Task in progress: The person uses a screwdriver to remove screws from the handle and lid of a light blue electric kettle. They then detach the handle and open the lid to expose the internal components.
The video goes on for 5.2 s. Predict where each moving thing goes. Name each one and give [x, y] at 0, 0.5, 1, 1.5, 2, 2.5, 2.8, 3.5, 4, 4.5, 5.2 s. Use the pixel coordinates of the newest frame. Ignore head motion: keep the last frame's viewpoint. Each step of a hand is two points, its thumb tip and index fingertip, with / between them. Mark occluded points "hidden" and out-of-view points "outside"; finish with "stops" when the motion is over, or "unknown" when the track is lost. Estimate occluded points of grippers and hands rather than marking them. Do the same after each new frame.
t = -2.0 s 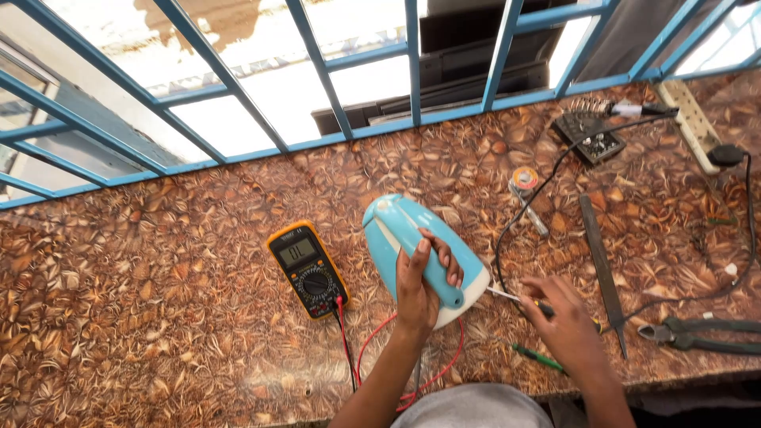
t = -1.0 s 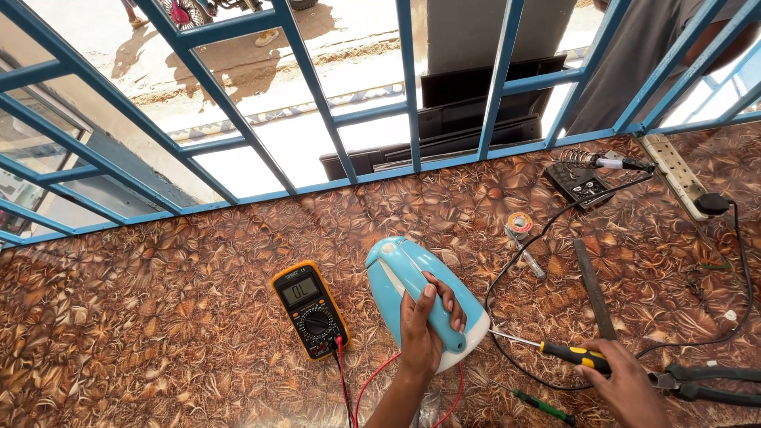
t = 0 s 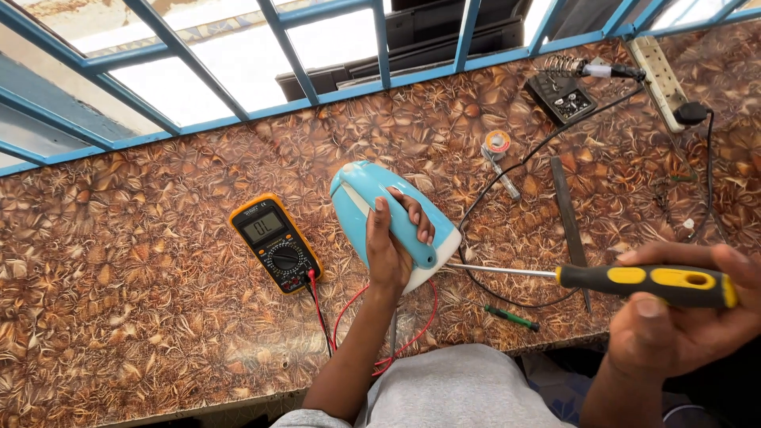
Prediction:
black and yellow screwdriver: [585, 277] [534, 275] [491, 289] [487, 305] [488, 295] [487, 302] [483, 310] [493, 306] [489, 316] [490, 307] [499, 290]
right hand: [652, 296]/[727, 257] [568, 293]/[634, 257] [485, 320]/[526, 292] [531, 366]/[497, 337] [530, 362]/[497, 332] [520, 348]/[478, 321] [520, 393]/[481, 353] [512, 351]/[501, 298] [527, 409]/[491, 345] [528, 355]/[489, 316] [554, 345]/[515, 294]

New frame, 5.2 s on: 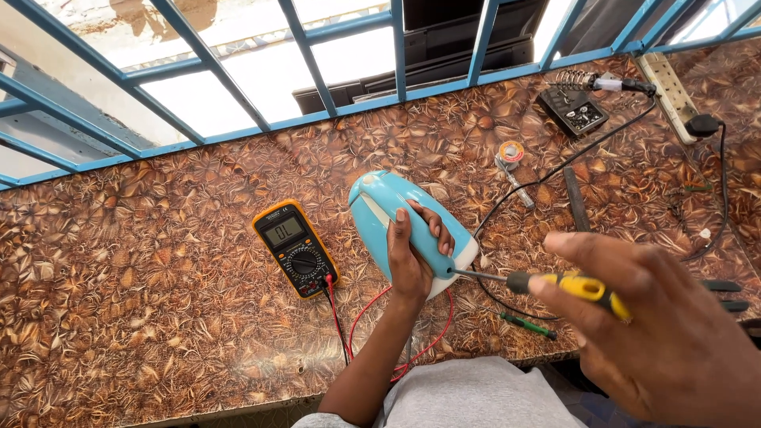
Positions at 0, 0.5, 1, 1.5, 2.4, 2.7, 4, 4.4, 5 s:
black and yellow screwdriver: [523, 283] [537, 282] [542, 279] [579, 286] [550, 239] [539, 238] stops
left hand: [403, 211]/[422, 214] [400, 210]/[422, 213] [399, 211]/[423, 212] [397, 213]/[421, 212] [400, 215]/[422, 215] [396, 216]/[418, 210] [401, 213]/[420, 207] [408, 215]/[429, 210] [418, 219]/[438, 212]
right hand: [578, 338]/[540, 283] [595, 319]/[566, 281] [600, 320]/[577, 311] [664, 319]/[642, 327] [571, 262]/[578, 246] [557, 266]/[560, 243] [455, 277]/[453, 254] [445, 281]/[457, 248] [450, 279]/[465, 249]

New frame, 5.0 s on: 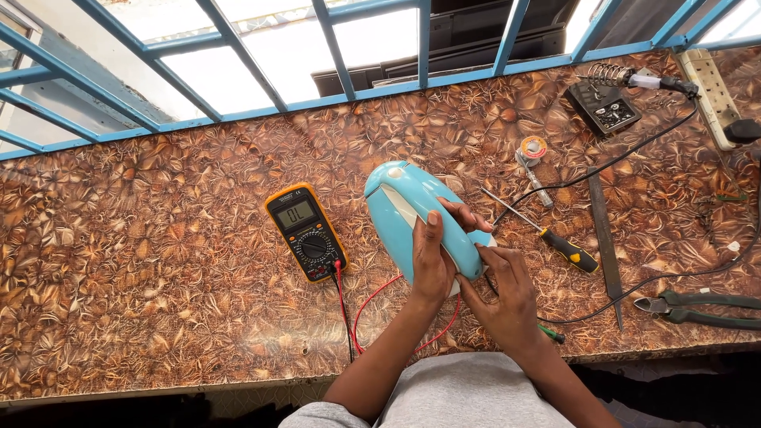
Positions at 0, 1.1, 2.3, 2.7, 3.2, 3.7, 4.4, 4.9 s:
light blue electric kettle: [426, 226] [435, 227] [441, 232] [452, 226] [453, 228] [443, 231] stops
left hand: [433, 213]/[454, 208] [438, 222]/[474, 216] [494, 280]/[492, 271] [478, 228]/[442, 201] [478, 229]/[465, 208] [540, 313]/[567, 296] [474, 257]/[455, 210] [461, 251]/[442, 209]
right hand: [461, 277]/[479, 247] [475, 285]/[496, 258] [493, 288]/[505, 268] [494, 288]/[505, 268] [492, 290]/[504, 270] [494, 292]/[500, 273] [511, 268]/[516, 234] [521, 265]/[527, 223]

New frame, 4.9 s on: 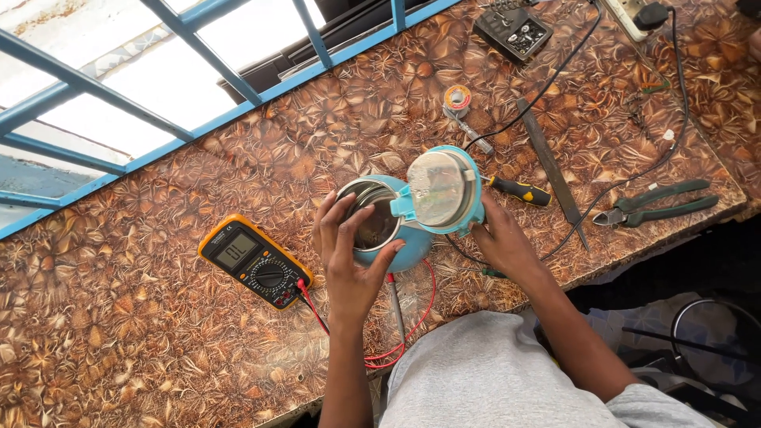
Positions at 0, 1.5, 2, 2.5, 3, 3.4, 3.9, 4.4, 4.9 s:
light blue electric kettle: [385, 224] [386, 230] [402, 236] [404, 234] [401, 242] [403, 247] stops
black and yellow screwdriver: [501, 184] [501, 184] [501, 184] [506, 182] [540, 165] [502, 179] [510, 192] [521, 198] [528, 207]
left hand: [406, 243]/[371, 207] [411, 245]/[378, 222] [445, 286]/[431, 267] [357, 237]/[343, 223] [369, 222]/[346, 190] [368, 226]/[354, 200] [375, 201]/[347, 176] [373, 216]/[355, 170] [383, 202]/[371, 181]
right hand: [476, 227]/[469, 183] [465, 208]/[461, 180] [397, 175]/[386, 168] [518, 196]/[529, 169] [567, 179]/[586, 151] [575, 160]/[623, 95] [582, 182]/[634, 118] [592, 186]/[649, 125] [602, 193]/[659, 135]

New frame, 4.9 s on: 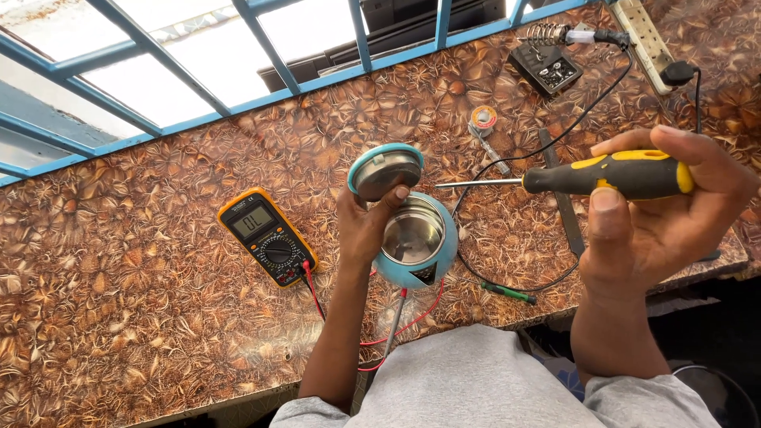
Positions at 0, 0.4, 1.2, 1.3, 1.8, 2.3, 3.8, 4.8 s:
black and yellow screwdriver: [547, 181] [536, 174] [478, 238] [472, 242] [466, 196] [454, 175] [469, 207] [497, 214]
left hand: [406, 189]/[397, 171] [395, 185]/[385, 170] [410, 191]/[393, 169] [405, 187]/[396, 170] [395, 193]/[390, 170] [405, 203]/[390, 183] [405, 199]/[392, 160] [408, 173]/[386, 152]
right hand: [610, 190]/[666, 147] [586, 189]/[637, 151] [504, 296]/[526, 285] [507, 294]/[530, 291] [499, 234]/[525, 220] [486, 219]/[501, 189] [523, 268]/[500, 241] [533, 268]/[539, 246]

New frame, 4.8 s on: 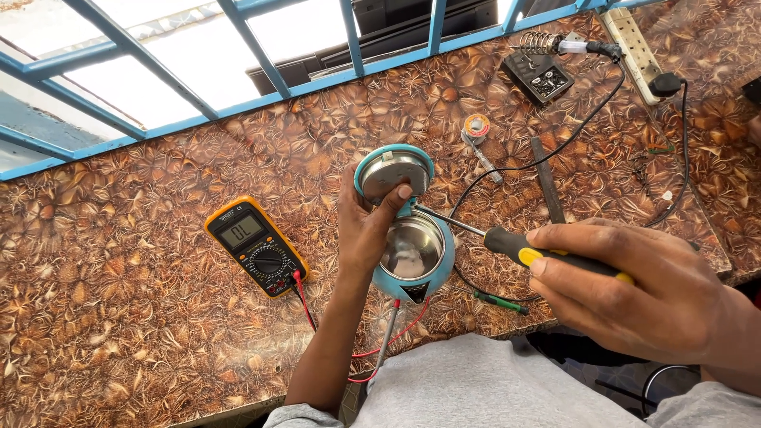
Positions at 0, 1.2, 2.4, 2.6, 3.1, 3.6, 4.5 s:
black and yellow screwdriver: [504, 243] [514, 249] [503, 258] [490, 269] [469, 262] [485, 244] [474, 267]
left hand: [406, 189]/[382, 164] [411, 182]/[402, 160] [409, 209]/[392, 170] [409, 209]/[391, 168] [375, 225]/[387, 163] [397, 159]/[413, 179] [407, 162]/[408, 192]
right hand: [537, 293]/[544, 272] [557, 296]/[576, 264] [533, 300]/[551, 292] [515, 320]/[531, 316] [512, 336]/[495, 315] [513, 298]/[523, 273] [524, 356]/[503, 336]

